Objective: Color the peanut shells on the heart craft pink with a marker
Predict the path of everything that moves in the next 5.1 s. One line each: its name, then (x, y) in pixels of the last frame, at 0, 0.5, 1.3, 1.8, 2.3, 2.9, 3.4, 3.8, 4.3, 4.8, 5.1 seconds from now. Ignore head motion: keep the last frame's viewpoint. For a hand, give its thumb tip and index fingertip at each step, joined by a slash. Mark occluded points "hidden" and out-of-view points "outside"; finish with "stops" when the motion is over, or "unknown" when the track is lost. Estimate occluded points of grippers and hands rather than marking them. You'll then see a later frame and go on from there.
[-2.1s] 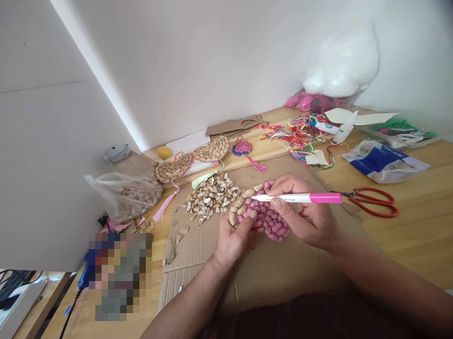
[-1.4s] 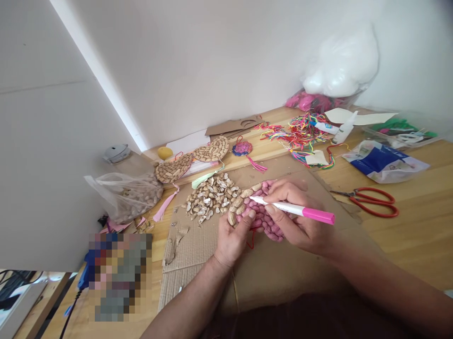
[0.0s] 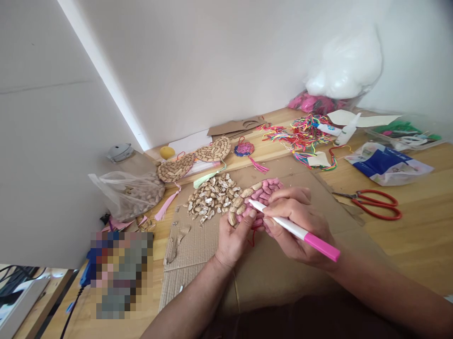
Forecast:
pink and white marker: (293, 228) (290, 223) (291, 222) (292, 219) (288, 223) (294, 215) (288, 218) (286, 217) (291, 217) (291, 216) (293, 212)

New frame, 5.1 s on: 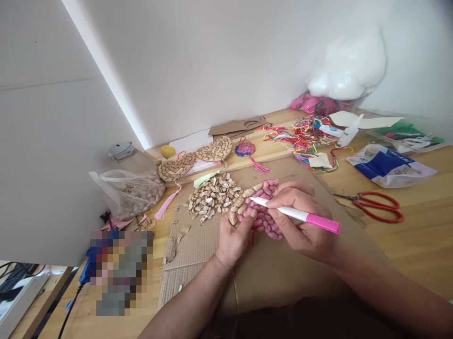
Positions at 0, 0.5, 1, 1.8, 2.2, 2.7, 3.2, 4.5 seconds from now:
pink and white marker: (294, 213) (296, 212) (296, 202) (294, 201) (295, 201) (293, 202) (292, 202) (286, 212)
right hand: (273, 208)/(270, 211) (274, 207)/(273, 207) (273, 206)/(272, 203) (275, 203)/(271, 202) (275, 203)/(271, 201) (275, 204)/(271, 203) (274, 203)/(271, 204) (267, 211)/(264, 213)

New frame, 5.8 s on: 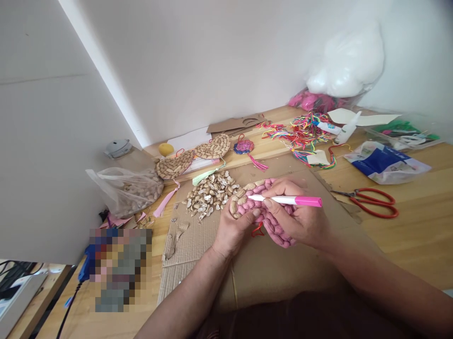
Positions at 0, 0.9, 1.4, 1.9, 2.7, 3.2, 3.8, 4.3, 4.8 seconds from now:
pink peanut shell heart craft: (263, 208) (255, 213) stops
pink and white marker: (285, 200) (289, 200) (286, 200) (287, 204) (282, 209) (286, 210) (290, 198) (291, 197) (288, 203)
left hand: (261, 210)/(253, 195) (252, 200)/(251, 196) (253, 202)/(252, 197) (251, 201)/(251, 197) (253, 202)/(252, 197) (253, 202)/(252, 198) (251, 200)/(250, 196) (252, 200)/(251, 198) (254, 204)/(252, 199)
right hand: (268, 200)/(264, 201) (271, 198)/(268, 198) (269, 196)/(267, 196) (267, 196)/(268, 197) (265, 201)/(265, 204) (267, 200)/(267, 204) (271, 196)/(272, 195) (272, 195)/(272, 194) (271, 199)/(270, 198)

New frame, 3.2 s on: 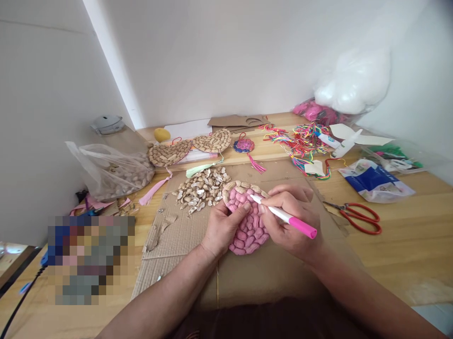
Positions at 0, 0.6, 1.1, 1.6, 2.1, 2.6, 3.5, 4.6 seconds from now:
pink peanut shell heart craft: (248, 216) (249, 215) (249, 215) (250, 215) (250, 214) (249, 215) (245, 210) (239, 206)
pink and white marker: (283, 215) (289, 203) (290, 202) (287, 208) (293, 210) (288, 211) (290, 190) (291, 195)
left hand: (249, 202)/(247, 198) (248, 200)/(246, 196) (249, 200)/(247, 198) (250, 204)/(247, 200) (248, 203)/(247, 198) (247, 202)/(246, 200) (238, 195)/(236, 191) (231, 192)/(227, 186)
right hand: (264, 202)/(265, 206) (269, 199)/(271, 198) (271, 198)/(271, 197) (270, 202)/(269, 201) (272, 202)/(272, 202) (272, 204)/(269, 203) (278, 184)/(271, 179) (269, 192)/(271, 195)

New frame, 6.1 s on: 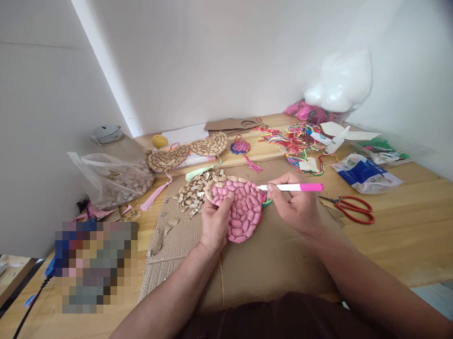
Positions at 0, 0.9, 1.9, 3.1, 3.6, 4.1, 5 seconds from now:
pink peanut shell heart craft: (239, 206) (240, 207) (239, 207) (238, 206) (239, 205) (245, 203) (263, 191)
pink and white marker: (290, 187) (291, 184) (287, 188) (299, 186) (283, 186) (283, 186) (301, 180)
right hand: (269, 187)/(271, 189) (270, 185)/(273, 189) (267, 188)/(272, 193) (277, 183)/(280, 191) (264, 186)/(264, 178) (263, 183)/(264, 180) (280, 172)/(284, 169)

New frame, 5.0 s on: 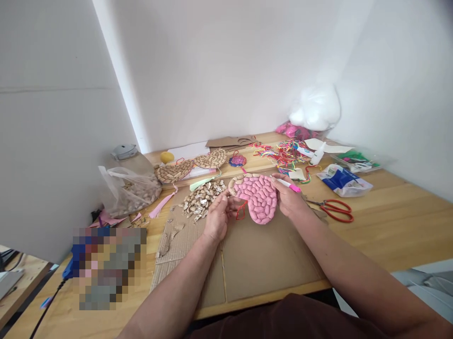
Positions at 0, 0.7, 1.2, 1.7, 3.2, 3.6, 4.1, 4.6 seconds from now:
pink peanut shell heart craft: (257, 195) (257, 203) (256, 208) (247, 210) (232, 223) (230, 225) (265, 255) (266, 269)
pink and white marker: (287, 185) (285, 188) (284, 189) (285, 191) (303, 214) (306, 214) (316, 224) (348, 239)
left hand: (227, 193)/(233, 190) (246, 209)/(244, 202) (251, 212)/(243, 210) (240, 216)/(233, 212) (225, 231)/(223, 229) (228, 234)/(224, 237) (257, 269)/(249, 264) (257, 281)/(247, 270)
right hand: (270, 178)/(274, 177) (267, 185)/(272, 183) (271, 179)/(267, 178) (282, 177)/(271, 185) (290, 205)/(281, 206) (297, 202)/(285, 204) (297, 213)/(285, 206) (330, 227)/(308, 204)

